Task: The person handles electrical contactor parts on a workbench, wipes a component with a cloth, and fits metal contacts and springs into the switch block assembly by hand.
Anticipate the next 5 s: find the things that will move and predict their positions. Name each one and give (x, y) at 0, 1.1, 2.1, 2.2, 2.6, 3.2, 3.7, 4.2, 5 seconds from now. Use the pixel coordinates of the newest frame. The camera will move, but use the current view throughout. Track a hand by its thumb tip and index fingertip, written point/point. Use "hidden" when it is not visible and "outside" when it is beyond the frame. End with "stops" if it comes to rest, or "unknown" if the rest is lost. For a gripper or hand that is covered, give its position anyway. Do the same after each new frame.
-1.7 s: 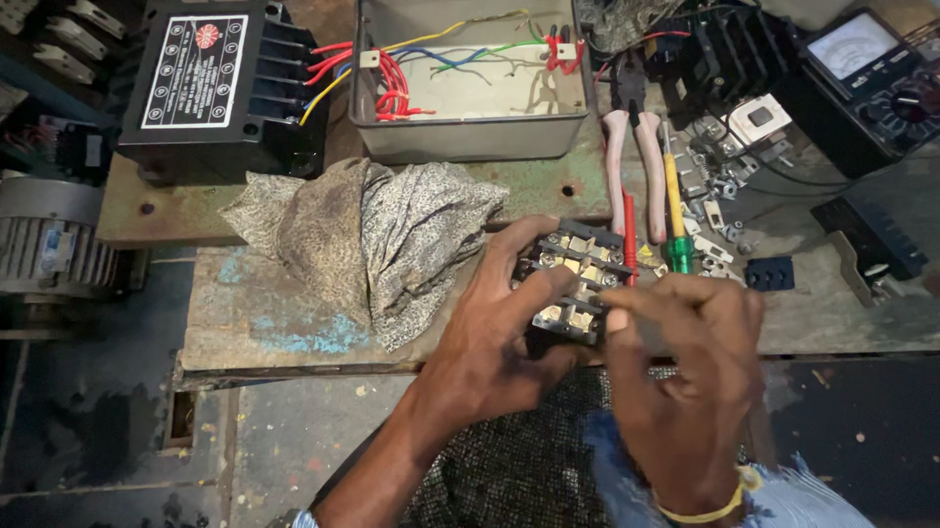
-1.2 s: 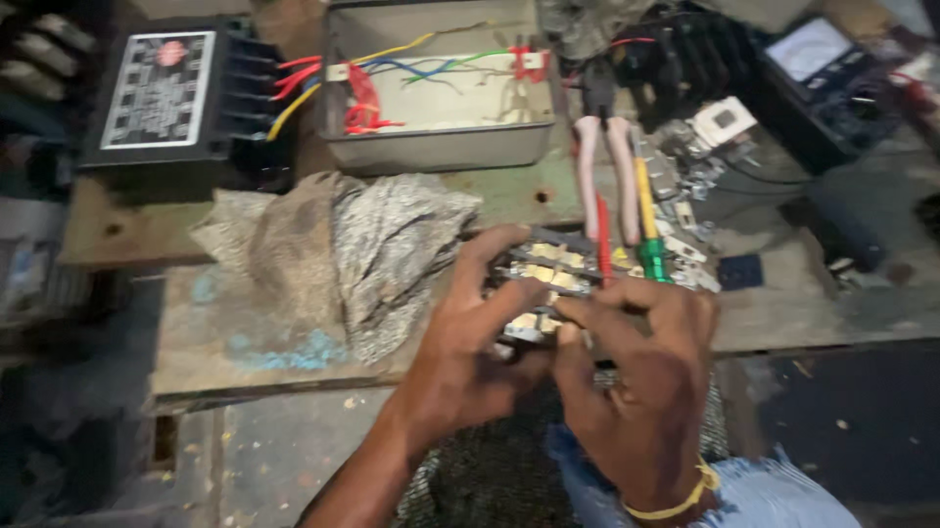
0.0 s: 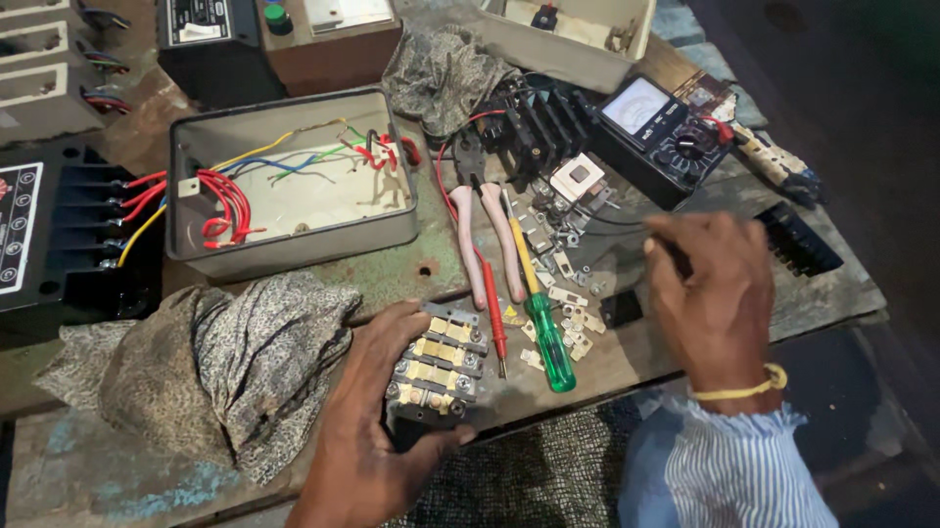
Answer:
white contactor coil: (577, 179) (606, 187) (633, 203) stops
right hand: (654, 249)/(655, 221) (619, 203)/(618, 169) (676, 212)/(656, 178) (671, 216)/(642, 190) (615, 276)/(566, 222) (625, 287)/(601, 235) (612, 282)/(593, 220) (607, 276)/(583, 219) (596, 273)/(576, 226)

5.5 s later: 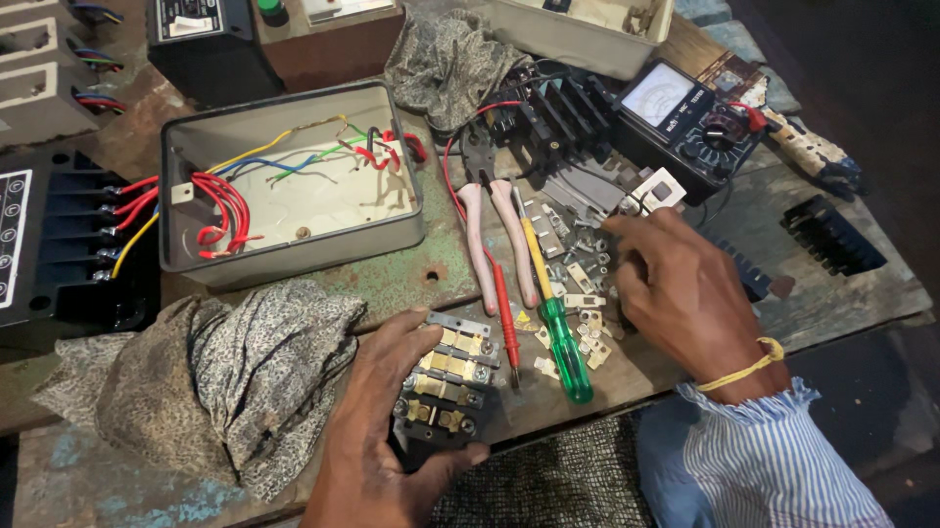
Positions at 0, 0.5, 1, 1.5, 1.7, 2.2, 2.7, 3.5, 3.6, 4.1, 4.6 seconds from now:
small metal bracket: (542, 230) (542, 230) (545, 225) (566, 240) (636, 249) (680, 290) (692, 290) (691, 287) (683, 290) stops
left hand: (478, 456)/(438, 334) (478, 457)/(441, 331) (482, 456)/(443, 335) (478, 462)/(437, 338) (480, 464)/(438, 338) (512, 456)/(456, 373) (712, 458)/(726, 378) (738, 460)/(684, 341) (744, 444)/(679, 331) (713, 438)/(652, 326) (657, 393)/(588, 308)
right hand: (632, 264)/(614, 223) (554, 263)/(559, 235) (551, 264)/(553, 245) (583, 256)/(576, 247) (662, 249)/(651, 249) (708, 297)/(695, 287) (714, 328)/(715, 310) (731, 305)/(732, 275) (713, 279)/(723, 243) (666, 260)/(665, 232) (595, 282)/(577, 256)

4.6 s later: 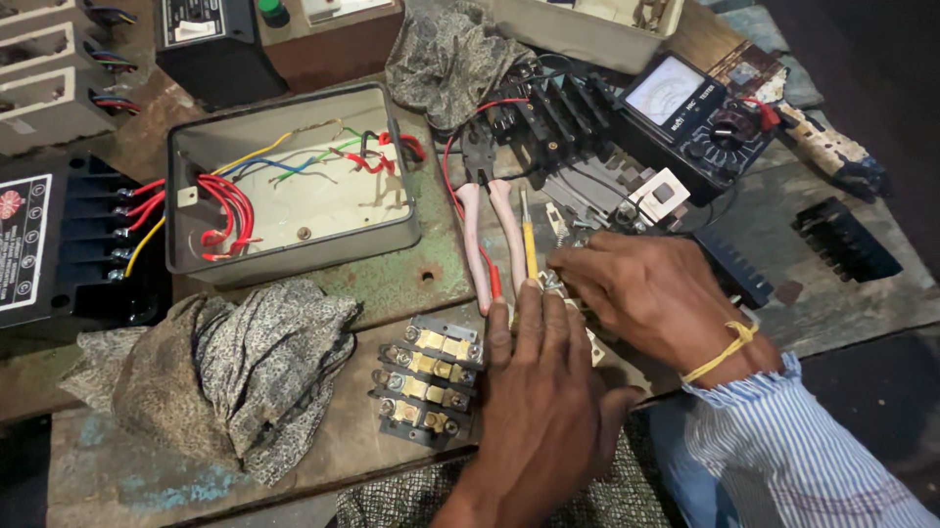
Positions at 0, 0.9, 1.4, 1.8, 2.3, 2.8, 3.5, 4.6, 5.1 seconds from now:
switch block with brass contacts: (430, 380) (430, 380) (429, 370) (440, 375) (459, 372) (465, 379) (459, 380) stops
small metal contact spring: hidden (589, 264) (551, 334) (448, 357) (434, 343) (421, 350) (418, 351) (420, 349) (426, 346)
left hand: (632, 395)/(568, 308) (596, 405)/(590, 345) (388, 384)/(374, 330) (422, 465)/(391, 317) (463, 439)/(394, 337) (477, 460)/(400, 351) (470, 446)/(390, 349) (462, 444)/(388, 347) (457, 443)/(398, 356)
right hand: (575, 283)/(559, 256) (605, 274)/(603, 255) (564, 344)/(561, 330) (461, 363)/(459, 350) (451, 355)/(451, 339) (438, 357)/(439, 337) (438, 366)/(434, 337) (444, 371)/(437, 334) (449, 371)/(441, 335)

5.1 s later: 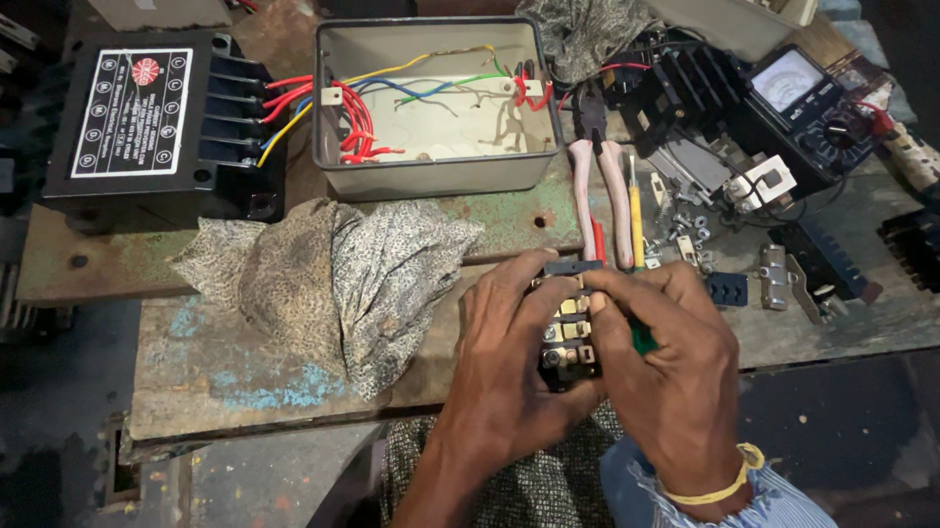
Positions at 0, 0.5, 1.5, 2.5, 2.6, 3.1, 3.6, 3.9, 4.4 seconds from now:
left hand: (592, 381)/(570, 281) (589, 377)/(566, 274) (588, 381)/(568, 281) (591, 383)/(575, 279) (588, 382)/(572, 280) (624, 393)/(559, 256) (626, 388)/(567, 258) (644, 400)/(573, 257) (642, 399)/(566, 258)
right hand: (603, 308)/(596, 272) (599, 307)/(594, 270) (602, 308)/(601, 273) (607, 310)/(599, 275) (608, 312)/(601, 277) (750, 252)/(749, 229) (735, 197)/(720, 177) (697, 215)/(668, 193) (699, 211)/(691, 189)

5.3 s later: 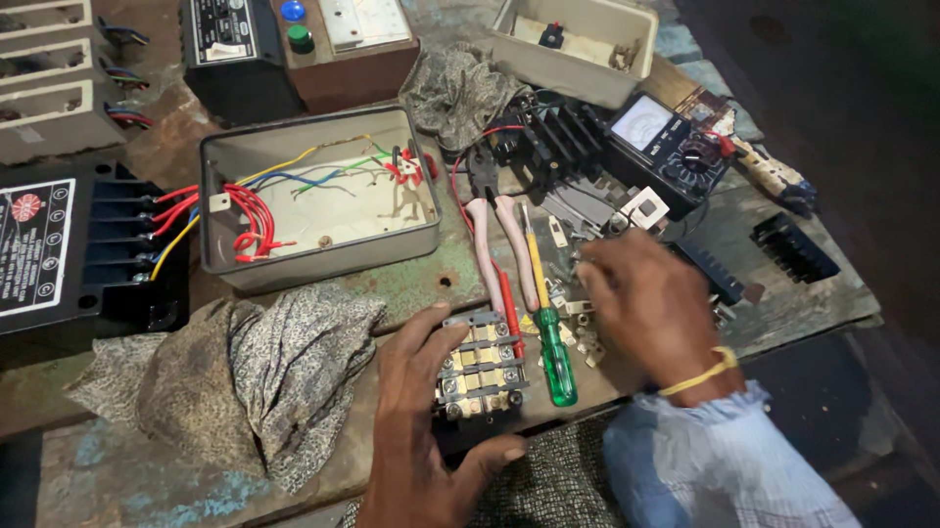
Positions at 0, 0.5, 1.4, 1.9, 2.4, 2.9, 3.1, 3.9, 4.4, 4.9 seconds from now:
white contactor coil: (642, 213) (642, 213) (642, 213) (653, 217) (678, 233) (680, 234) (683, 243) stops
left hand: (530, 447)/(462, 324) (574, 442)/(501, 338) (661, 432)/(660, 364) (632, 312)/(619, 233) (657, 355)/(637, 260) (646, 353)/(628, 266) (636, 352)/(623, 267) (697, 324)/(690, 265) (710, 325)/(703, 261) (692, 332)/(684, 268)
right hand: (583, 266)/(587, 251) (687, 255)/(687, 237) (684, 272)/(712, 226) (640, 250)/(681, 186) (677, 261)/(699, 207) (714, 252)/(718, 221) (716, 262)/(719, 217) (752, 290)/(776, 241) (755, 277)/(783, 235) (715, 227)/(726, 181)

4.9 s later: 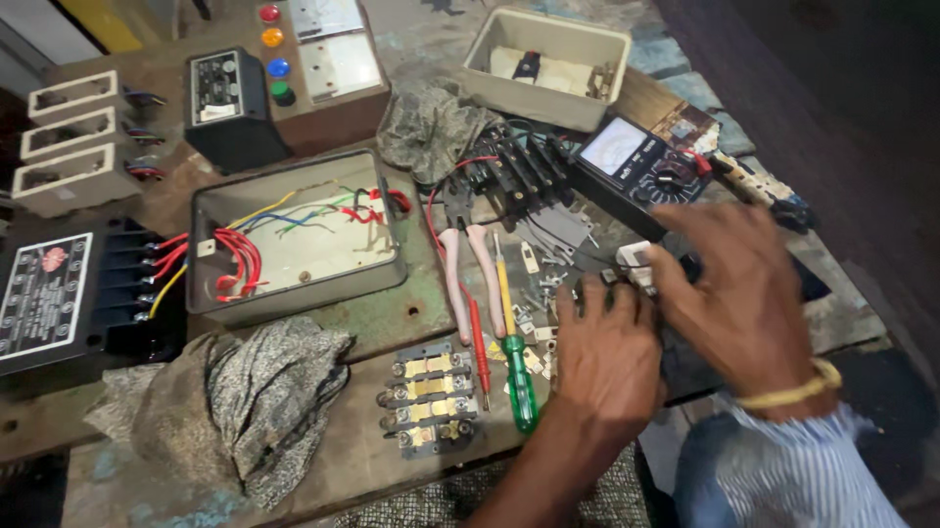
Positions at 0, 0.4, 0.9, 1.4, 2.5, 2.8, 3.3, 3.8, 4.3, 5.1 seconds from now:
black ribbed contactor housing: (521, 173) (521, 175) (577, 181) (698, 218) (714, 345) (720, 323) (722, 342) (716, 326) (737, 295) (737, 295)
left hand: (649, 363)/(640, 298) (624, 357)/(613, 325) (551, 351)/(531, 285) (519, 338)/(510, 286) (620, 371)/(612, 307) (625, 368)/(616, 306) (635, 357)/(625, 313) (622, 352)/(610, 312) (606, 389)/(575, 295) (566, 363)/(544, 319)
right hand: (653, 260)/(663, 213) (498, 226)/(562, 134) (560, 197)/(618, 147) (670, 250)/(765, 160) (709, 394)/(795, 285) (710, 375)/(794, 276) (716, 390)/(784, 286) (711, 369)/(774, 273) (583, 248)/(580, 225) (545, 245)/(547, 198)

